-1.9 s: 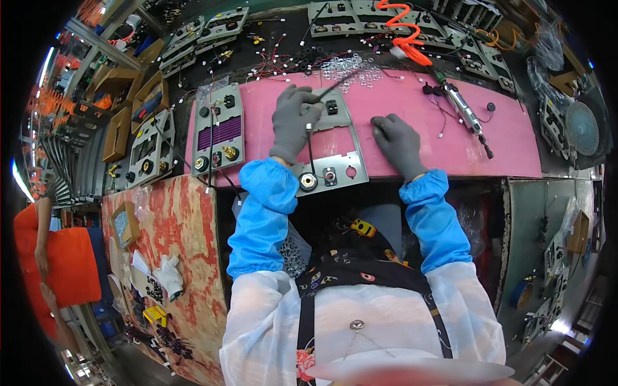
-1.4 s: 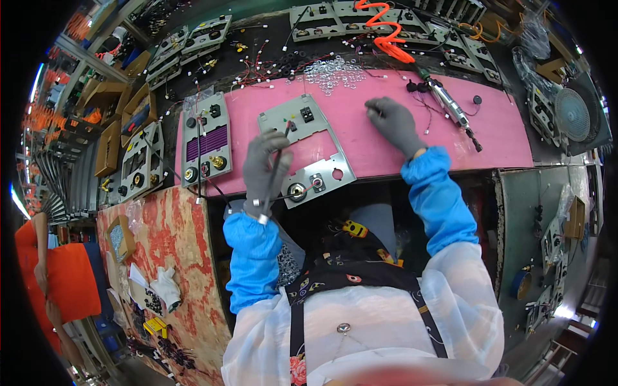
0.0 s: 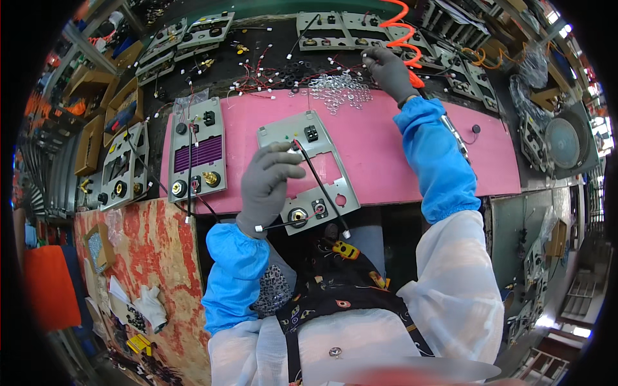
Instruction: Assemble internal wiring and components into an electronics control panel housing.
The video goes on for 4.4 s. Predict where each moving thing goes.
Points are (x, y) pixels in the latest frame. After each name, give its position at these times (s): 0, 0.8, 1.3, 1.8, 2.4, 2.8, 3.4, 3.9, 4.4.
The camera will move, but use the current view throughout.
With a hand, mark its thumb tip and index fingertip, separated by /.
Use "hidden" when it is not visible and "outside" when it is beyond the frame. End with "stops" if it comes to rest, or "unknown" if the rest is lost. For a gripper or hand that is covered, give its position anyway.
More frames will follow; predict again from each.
twisted red-black wire with white connector: (365, 60) (361, 126) (375, 128) (388, 130) (363, 119) (339, 91) (325, 100) hidden hidden
left hand: (283, 176)/(299, 173) (317, 130)/(318, 122) (337, 157)/(338, 151) (358, 167)/(357, 146) (336, 144)/(332, 130) (278, 136)/(278, 116) (292, 139)/(297, 131) (307, 124)/(310, 116) (295, 124)/(298, 117)
right hand: (364, 57)/(364, 51) (381, 118)/(367, 109) (409, 139)/(390, 127) (393, 128)/(372, 120) (360, 127)/(346, 117) (335, 100)/(325, 98) (318, 111)/(306, 109) unknown

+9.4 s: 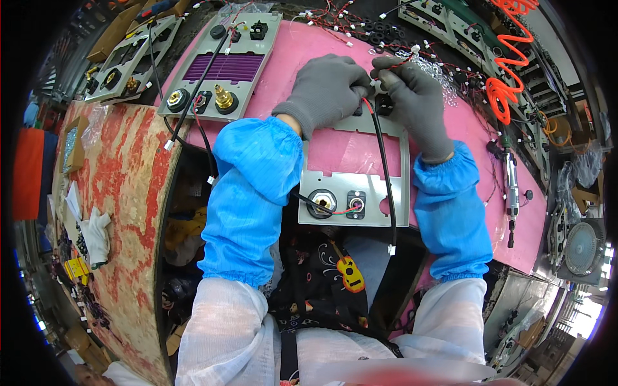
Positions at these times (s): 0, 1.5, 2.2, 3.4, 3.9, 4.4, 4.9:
twisted red-black wire with white connector: (398, 65) (389, 70) (395, 71) (394, 74) (397, 79) (393, 80) (389, 80)
right hand: (384, 73)/(376, 64) (379, 81)/(373, 69) (377, 82)/(373, 70) (383, 83)/(375, 75) (381, 89)/(372, 73) (373, 91)/(369, 66) (386, 92)/(380, 74)

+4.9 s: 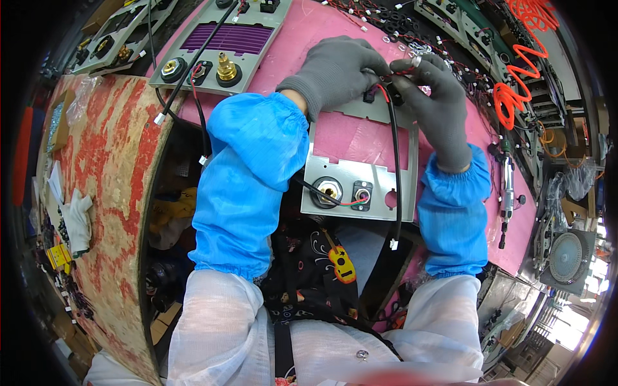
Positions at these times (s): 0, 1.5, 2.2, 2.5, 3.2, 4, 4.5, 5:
twisted red-black wire with white connector: (404, 71) (401, 102) (388, 106) (393, 102) (383, 108) (372, 86) (374, 80) (389, 79)
left hand: (372, 77)/(377, 69) (372, 79)/(375, 73) (372, 81)/(374, 75) (370, 80)/(375, 73) (372, 77)/(362, 70) (366, 66)/(358, 67) (370, 60)/(361, 61) (374, 57)/(362, 61)
right hand: (399, 83)/(395, 64) (395, 81)/(393, 80) (391, 89)/(394, 92) (398, 85)/(391, 85) (386, 92)/(382, 87) (389, 80)/(386, 71) (388, 86)/(380, 75) (384, 80)/(382, 71)

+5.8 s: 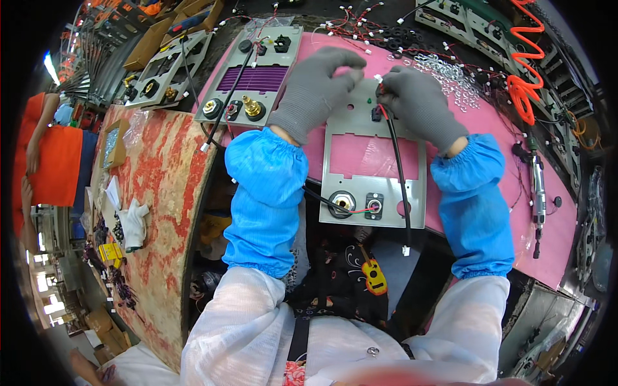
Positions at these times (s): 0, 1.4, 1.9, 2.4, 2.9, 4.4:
twisted red-black wire with white connector: (380, 89) (399, 101) stops
left hand: (354, 65)/(352, 59) (361, 100)/(369, 92) (363, 101)/(367, 94) (363, 100)/(369, 93) (365, 105)/(371, 98) (368, 99)/(372, 96)
right hand: (385, 94)/(385, 90) (402, 100)/(386, 89) (401, 100)/(384, 89) (403, 100)/(386, 89) (396, 106)/(385, 95) (441, 43)/(443, 38)

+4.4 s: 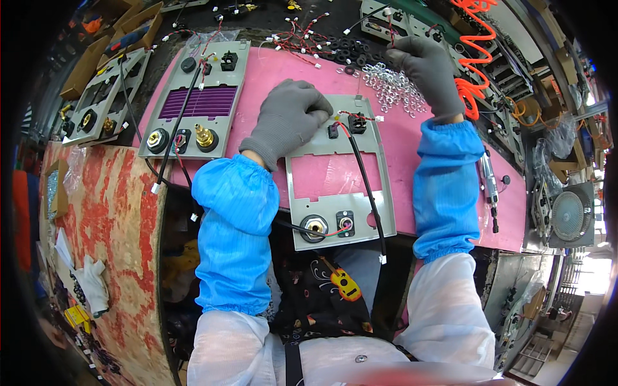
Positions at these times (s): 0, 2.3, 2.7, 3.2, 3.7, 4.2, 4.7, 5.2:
twisted red-black wire with white connector: (391, 31) hidden (365, 46) (362, 46) (352, 48) (359, 61) (355, 61) (345, 69)
right hand: (391, 53)/(392, 47) (345, 76)/(339, 75) (349, 67)/(342, 64) (347, 64)/(338, 60) (346, 59)/(330, 56) (341, 82)/(333, 78) (339, 83)/(333, 78) (338, 89)/(332, 83)

